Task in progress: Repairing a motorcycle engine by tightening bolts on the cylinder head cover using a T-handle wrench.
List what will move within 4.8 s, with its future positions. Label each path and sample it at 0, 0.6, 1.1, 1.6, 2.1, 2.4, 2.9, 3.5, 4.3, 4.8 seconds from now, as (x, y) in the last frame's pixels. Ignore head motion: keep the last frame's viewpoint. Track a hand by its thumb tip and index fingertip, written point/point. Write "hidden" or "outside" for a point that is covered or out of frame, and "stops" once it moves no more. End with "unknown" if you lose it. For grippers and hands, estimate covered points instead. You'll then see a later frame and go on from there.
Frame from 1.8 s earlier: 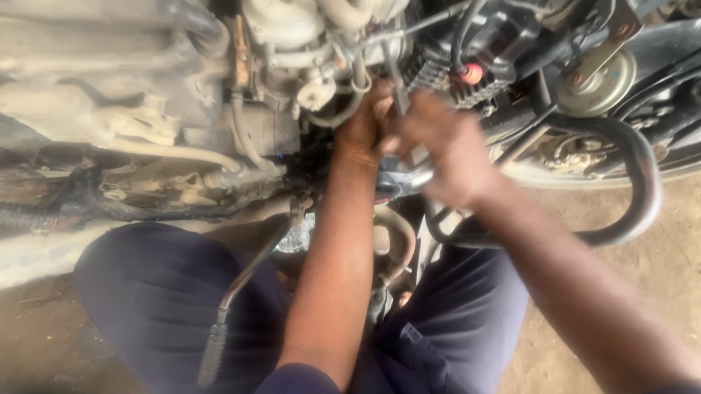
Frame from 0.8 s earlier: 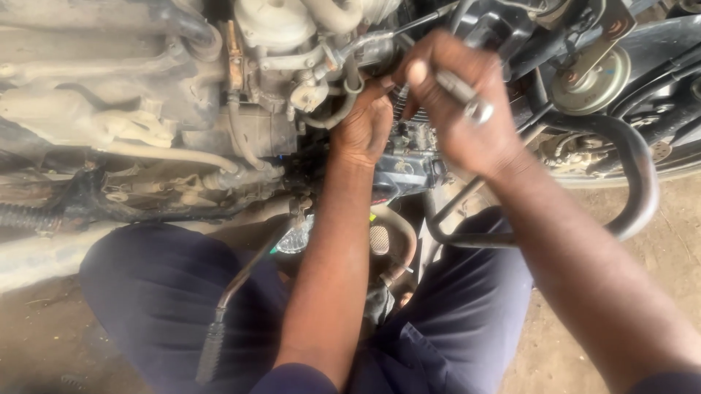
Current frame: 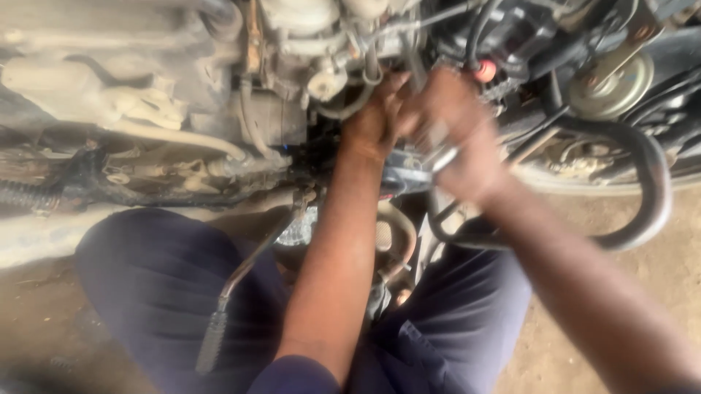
steel socket wrench: (425, 101) (402, 110) (469, 64) (402, 109) (443, 96) (415, 105) (460, 79) (423, 107) (404, 110) (462, 65)
left hand: (399, 83)/(397, 79) (404, 84)/(394, 63) (396, 83)/(392, 74) (405, 81)/(398, 62) (405, 81)/(401, 72) (400, 77)/(398, 79) (404, 81)/(396, 66) (404, 81)/(406, 62) (397, 92)/(398, 91) (408, 80)/(394, 43)
right hand: (401, 122)/(407, 115) (402, 124)/(403, 119) (436, 86)/(423, 88) (402, 114)/(402, 111) (410, 100)/(413, 101) (398, 109)/(400, 112) (431, 86)/(425, 80) (413, 123)/(408, 123) (418, 137)/(404, 139) (438, 92)/(442, 86)

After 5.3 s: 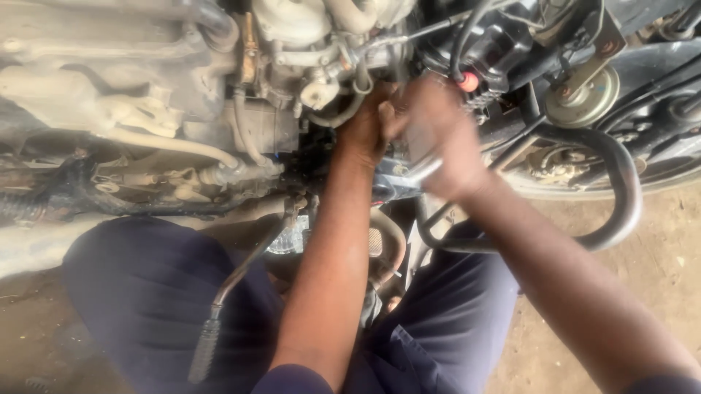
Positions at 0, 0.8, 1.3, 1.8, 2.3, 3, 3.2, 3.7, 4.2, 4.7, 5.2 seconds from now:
steel socket wrench: (412, 112) (397, 113) (441, 86) (412, 103) (450, 77) (461, 75) (410, 107) (448, 83) (390, 116) (434, 104) (460, 76)
left hand: (390, 95)/(390, 86) (393, 88)/(395, 95) (396, 86)/(383, 55) (392, 86)/(390, 83) (395, 90)/(383, 61) (396, 88)/(382, 68) (392, 86)/(390, 77) (394, 93)/(378, 60) (392, 91)/(387, 68) (396, 87)/(395, 72) (395, 92)/(376, 51)
right hand: (411, 111)/(405, 110) (383, 136)/(389, 132) (417, 77)/(419, 81) (401, 114)/(397, 117) (420, 87)/(416, 80) (435, 81)/(427, 74) (395, 121)/(394, 114) (418, 90)/(415, 80) (394, 133)/(393, 130) (414, 110)/(410, 114) (434, 88)/(424, 80)

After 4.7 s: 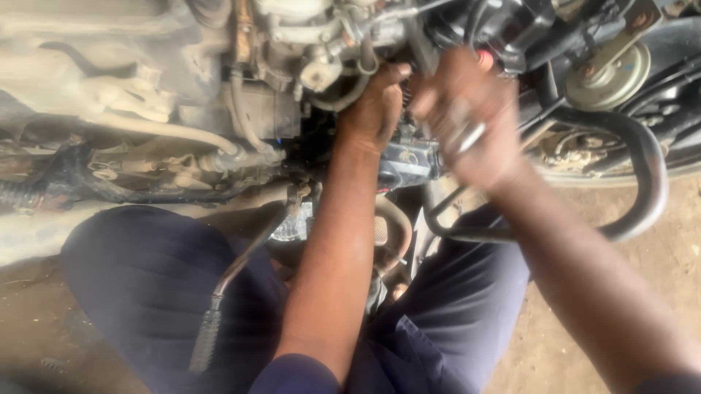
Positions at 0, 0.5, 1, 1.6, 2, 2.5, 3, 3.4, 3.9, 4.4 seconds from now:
steel socket wrench: (444, 88) (473, 57) (400, 103) (471, 52) (473, 52) (461, 45) (456, 68) (428, 91) (407, 94) (446, 69)
left hand: (403, 70)/(402, 55) (402, 75)/(382, 31) (397, 78)/(389, 55) (395, 76)/(380, 37) (401, 77)/(377, 30) (402, 71)/(387, 29) (391, 75)/(392, 55) (394, 73)/(394, 68) (400, 77)/(399, 75) (396, 73)/(383, 51)
right hand: (422, 94)/(418, 99) (444, 71)/(434, 62) (429, 118)/(404, 126) (453, 60)/(446, 53) (438, 53)/(437, 53) (428, 38)/(431, 43) (420, 65)/(418, 61) (434, 78)/(425, 85) (415, 125)/(401, 122) (432, 91)/(437, 79)

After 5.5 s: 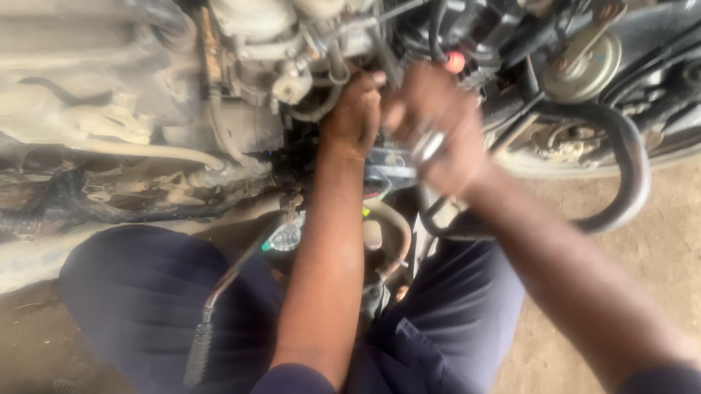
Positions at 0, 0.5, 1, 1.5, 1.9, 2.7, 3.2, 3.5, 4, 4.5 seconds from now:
steel socket wrench: (403, 90) (438, 43) (391, 99) (386, 102) (394, 98) (427, 71) (442, 61) (440, 61) (393, 102) (375, 104)
left hand: (374, 70)/(355, 29) (379, 78)/(359, 50) (375, 74)/(362, 40) (377, 80)/(361, 51) (376, 79)/(362, 38) (384, 75)/(384, 59) (383, 78)/(368, 43) (382, 76)/(367, 34) (380, 80)/(374, 65) (377, 77)/(389, 76)
right hand: (390, 110)/(389, 110) (413, 65)/(399, 52) (388, 114)/(372, 105) (393, 129)/(395, 135) (387, 118)/(381, 124) (406, 89)/(407, 91) (416, 72)/(412, 73) (419, 70)/(406, 79) (399, 106)/(386, 104) (371, 117)/(371, 119)

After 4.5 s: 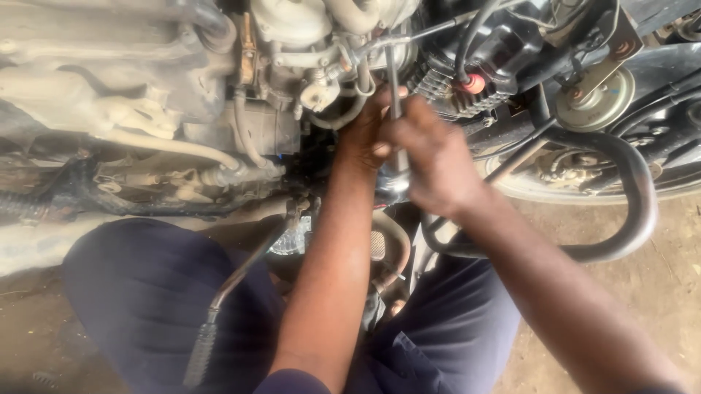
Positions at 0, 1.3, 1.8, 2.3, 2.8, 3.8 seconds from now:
steel socket wrench: (396, 116) (448, 85) (446, 73) (417, 100) (447, 75) (450, 84)
left hand: (395, 89)/(405, 89) (400, 93)/(394, 63) (399, 90)/(390, 57) (395, 88)/(396, 78) (396, 86)/(389, 68) (392, 89)/(389, 61)
right hand: (392, 128)/(391, 130) (425, 92)/(419, 96) (420, 67)/(425, 60) (429, 126)/(412, 118) (422, 84)/(428, 70) (426, 101)/(424, 89)

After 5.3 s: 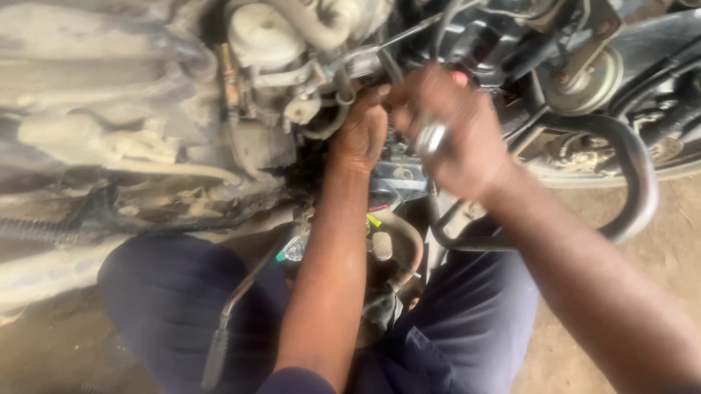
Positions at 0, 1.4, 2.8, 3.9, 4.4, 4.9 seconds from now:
steel socket wrench: (411, 98) (441, 54) (403, 105) (429, 84) (386, 119) (394, 113)
left hand: (386, 95)/(387, 84) (388, 91)/(372, 57) (381, 98)/(373, 67) (385, 92)/(374, 58) (385, 96)/(373, 69) (380, 102)/(381, 89)
right hand: (398, 118)/(394, 100) (412, 63)/(411, 45) (392, 130)/(384, 128) (412, 94)/(409, 89) (405, 118)/(394, 121) (398, 113)/(392, 107)

